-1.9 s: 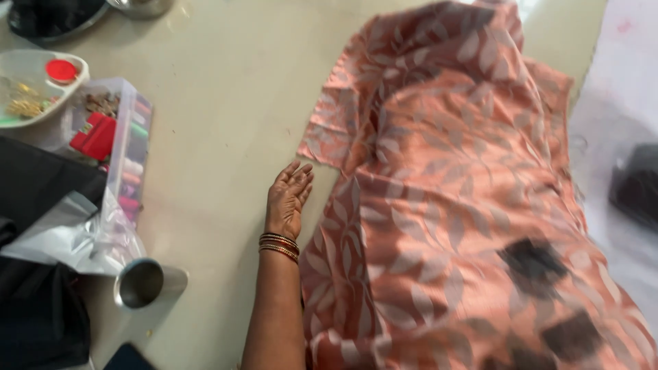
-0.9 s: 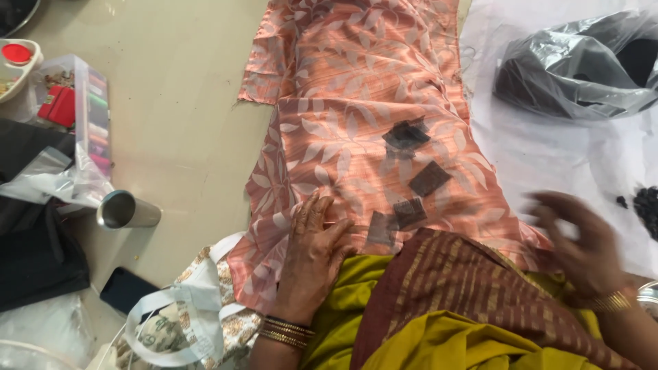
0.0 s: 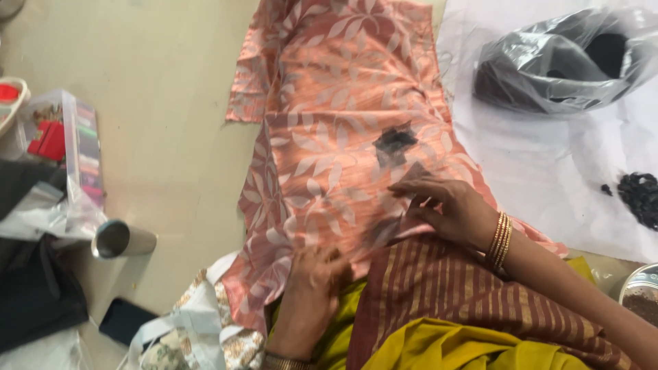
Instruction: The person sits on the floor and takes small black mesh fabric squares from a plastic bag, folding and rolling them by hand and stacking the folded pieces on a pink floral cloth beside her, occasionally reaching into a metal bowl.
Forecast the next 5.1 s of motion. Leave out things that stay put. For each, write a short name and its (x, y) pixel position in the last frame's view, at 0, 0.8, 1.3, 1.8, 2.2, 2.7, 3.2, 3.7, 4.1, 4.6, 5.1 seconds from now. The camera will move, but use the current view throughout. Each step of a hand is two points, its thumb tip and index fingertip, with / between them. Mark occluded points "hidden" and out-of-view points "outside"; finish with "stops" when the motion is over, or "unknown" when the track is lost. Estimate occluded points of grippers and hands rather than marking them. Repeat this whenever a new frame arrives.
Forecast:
steel bowl of brown seeds: (645, 296) (645, 296) (645, 296) (645, 296) (645, 296) (645, 296) (645, 296) outside (569, 202) (591, 215) outside
black mesh square: (415, 174) (415, 174) (415, 174) (365, 195) (357, 191) (337, 209) (332, 197) (343, 193) (342, 189) stops
bunch of black mesh squares: (395, 144) (401, 140) (398, 156) (395, 171) (396, 204) (387, 199) stops
left hand: (340, 276)/(348, 271) (330, 285)/(344, 295) (346, 273)/(349, 268) (348, 193)/(355, 200) (347, 192)/(343, 191) (329, 209)/(323, 203) (323, 206)/(321, 197) (329, 202)/(329, 194) stops
right hand: (412, 210)/(397, 185) (413, 157)/(412, 150) (401, 158)/(395, 148) (400, 170)/(389, 169) (405, 188)/(398, 178) (555, 122)/(548, 122) (616, 193)/(608, 190) outside (588, 238)/(588, 241) (600, 258)/(604, 266) outside

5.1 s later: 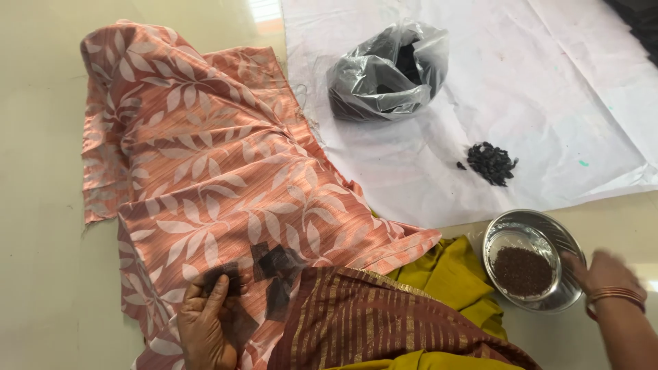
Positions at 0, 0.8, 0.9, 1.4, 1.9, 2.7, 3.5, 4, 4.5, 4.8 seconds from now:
steel bowl of brown seeds: (535, 260) (525, 249) stops
black mesh square: (221, 280) (227, 286) (229, 284) (221, 295) (221, 286) (224, 271) (218, 273) (217, 269) (223, 264) (227, 265)
left hand: (222, 277)/(222, 270) (221, 283)/(221, 274) (224, 284)/(224, 274) (218, 291)/(221, 282) (218, 282)/(217, 274) (223, 269)/(222, 262) (217, 271)/(216, 264) (217, 268)/(215, 259) (220, 261)/(220, 253) (226, 263)/(226, 255)
right hand: (560, 252)/(583, 257) (377, 177)/(396, 150) (365, 173)/(381, 145) (387, 144)/(407, 122) (353, 192)/(334, 170) (428, 186)/(455, 172) (406, 170)/(426, 146) (370, 202)/(362, 187) (356, 221)/(358, 181) (364, 216)/(355, 191)

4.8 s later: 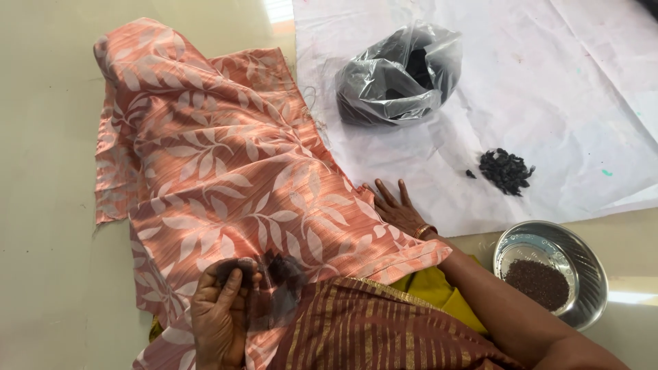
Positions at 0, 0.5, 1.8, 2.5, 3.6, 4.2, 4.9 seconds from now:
black mesh square: (235, 272) (235, 273) (239, 274) (271, 247) (295, 260) stops
left hand: (234, 271)/(234, 263) (234, 271)/(234, 262) (241, 272)/(241, 263) (268, 254)/(270, 239) (290, 262)/(296, 246) stops
right hand: (376, 223)/(367, 197) (386, 206)/(379, 190) (469, 190)/(465, 194) (527, 295)/(553, 277) (312, 254)/(306, 247) (299, 255)/(288, 248) (301, 256)/(284, 251)

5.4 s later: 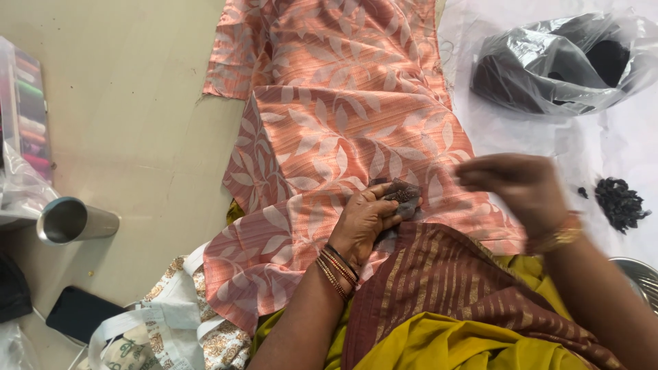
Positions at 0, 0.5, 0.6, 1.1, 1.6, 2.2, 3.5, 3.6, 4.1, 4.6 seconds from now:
black mesh square: (402, 197) (387, 195) (389, 196) (392, 196) (396, 198) (388, 194) (387, 201) (385, 199) (390, 199) (397, 206)
left hand: (396, 202)/(405, 187) (381, 200)/(392, 187) (381, 201)/(393, 188) (387, 201)/(398, 189) (391, 202)/(397, 189) (390, 204)/(388, 193) (386, 198)/(390, 195) (386, 198)/(390, 195) (389, 200)/(395, 201) (397, 206)/(404, 212)
right hand: (477, 176)/(468, 169) (617, 303)/(609, 292) (608, 311)/(605, 299) (467, 190)/(459, 176) (414, 194)/(414, 182) (402, 199)/(408, 174) (414, 223)/(397, 214) (413, 227)/(396, 213) (405, 211)/(403, 203) (408, 215)/(409, 207)

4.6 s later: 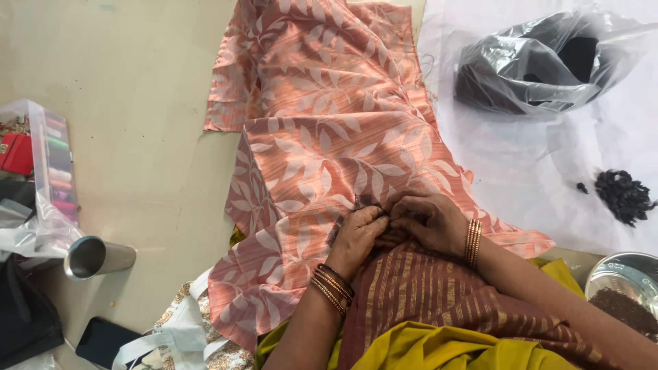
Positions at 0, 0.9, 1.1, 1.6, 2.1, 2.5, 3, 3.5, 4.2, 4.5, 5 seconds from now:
black mesh square: (387, 217) (388, 212) (391, 213) (391, 212) (392, 214) (389, 221) (392, 218) (393, 221) (394, 221) (399, 222) (388, 206)
left hand: (387, 216)/(395, 221) (385, 209)/(383, 209) (387, 214)/(389, 211) (386, 216)/(388, 212) (388, 218)/(387, 212) (388, 222)/(388, 218) (386, 219)/(386, 215) (389, 222)/(386, 217) (392, 222)/(386, 213) (397, 224)/(387, 211) (383, 208)/(371, 201)
right hand: (398, 224)/(397, 216) (396, 221)/(397, 211) (396, 217)/(397, 203) (395, 222)/(386, 204) (399, 212)/(396, 208) (402, 230)/(388, 218) (398, 221)/(396, 214) (400, 228)/(397, 220) (415, 235)/(400, 214) (406, 227)/(408, 236) (410, 213)/(398, 197)

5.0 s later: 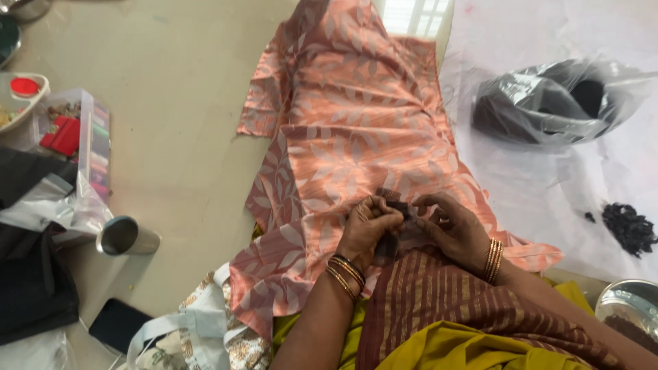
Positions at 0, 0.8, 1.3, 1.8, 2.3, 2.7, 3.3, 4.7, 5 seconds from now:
left hand: (397, 216)/(386, 208) (404, 220)/(393, 216) (392, 201)/(402, 216) (405, 213)/(406, 216) (400, 207)/(403, 209) (404, 213)/(407, 217) stops
right hand: (425, 221)/(414, 205) (414, 225)/(412, 228) (413, 232)/(408, 211) (411, 215)/(413, 229) (418, 208)/(417, 203) (419, 215)/(424, 195) (425, 205)/(444, 190) (429, 219)/(423, 194) (421, 231)/(412, 203)

